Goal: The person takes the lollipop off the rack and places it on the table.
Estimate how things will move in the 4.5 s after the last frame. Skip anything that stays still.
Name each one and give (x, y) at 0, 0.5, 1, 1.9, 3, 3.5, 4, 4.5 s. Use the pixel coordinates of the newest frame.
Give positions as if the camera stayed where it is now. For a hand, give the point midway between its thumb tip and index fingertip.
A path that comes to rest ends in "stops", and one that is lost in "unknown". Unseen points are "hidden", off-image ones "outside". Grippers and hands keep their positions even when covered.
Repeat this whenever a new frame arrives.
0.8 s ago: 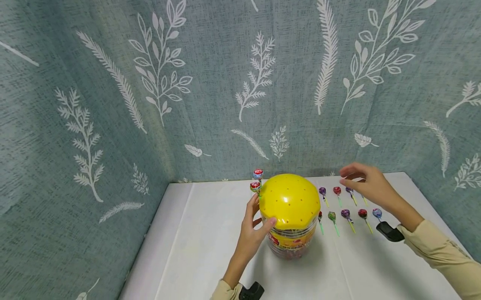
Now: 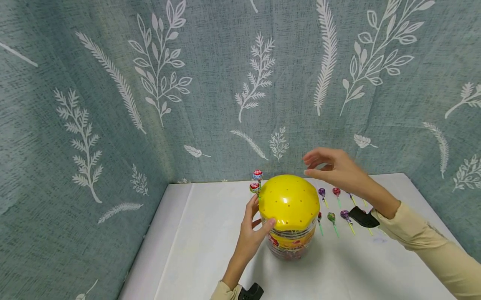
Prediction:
blue and red lollipop: (258, 176) (258, 176) (258, 176) (260, 171) (298, 163) (320, 170) (338, 174) (358, 182)
right hand: (297, 166) (270, 164) (251, 173) (250, 175) (289, 165) (310, 171) (328, 174) (347, 182)

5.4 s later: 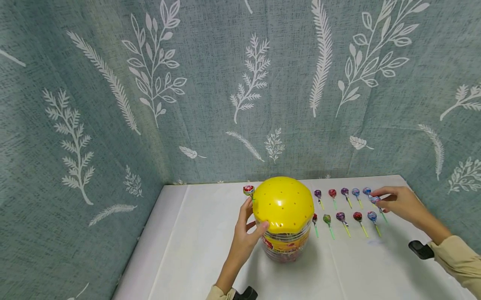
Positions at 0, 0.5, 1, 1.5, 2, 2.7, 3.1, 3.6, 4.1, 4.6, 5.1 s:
blue and red lollipop: (375, 200) (379, 205) (379, 210) (378, 211) (378, 215) stops
right hand: (364, 198) (369, 203) (371, 209) (371, 209) (367, 199) (328, 176) (302, 174) (275, 179) (250, 186) (240, 196) (242, 187)

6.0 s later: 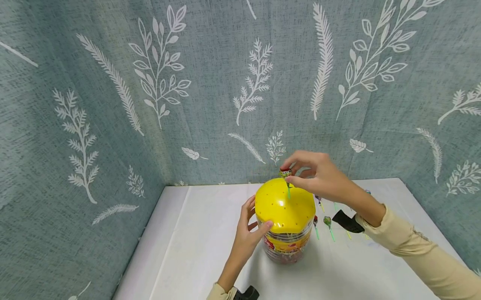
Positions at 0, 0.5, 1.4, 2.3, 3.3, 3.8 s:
green and red lollipop: (286, 173) (314, 171) (358, 186) (382, 198) (389, 212) (392, 215)
right hand: (278, 175) (306, 171) (347, 185) (370, 194) (377, 208) (383, 212)

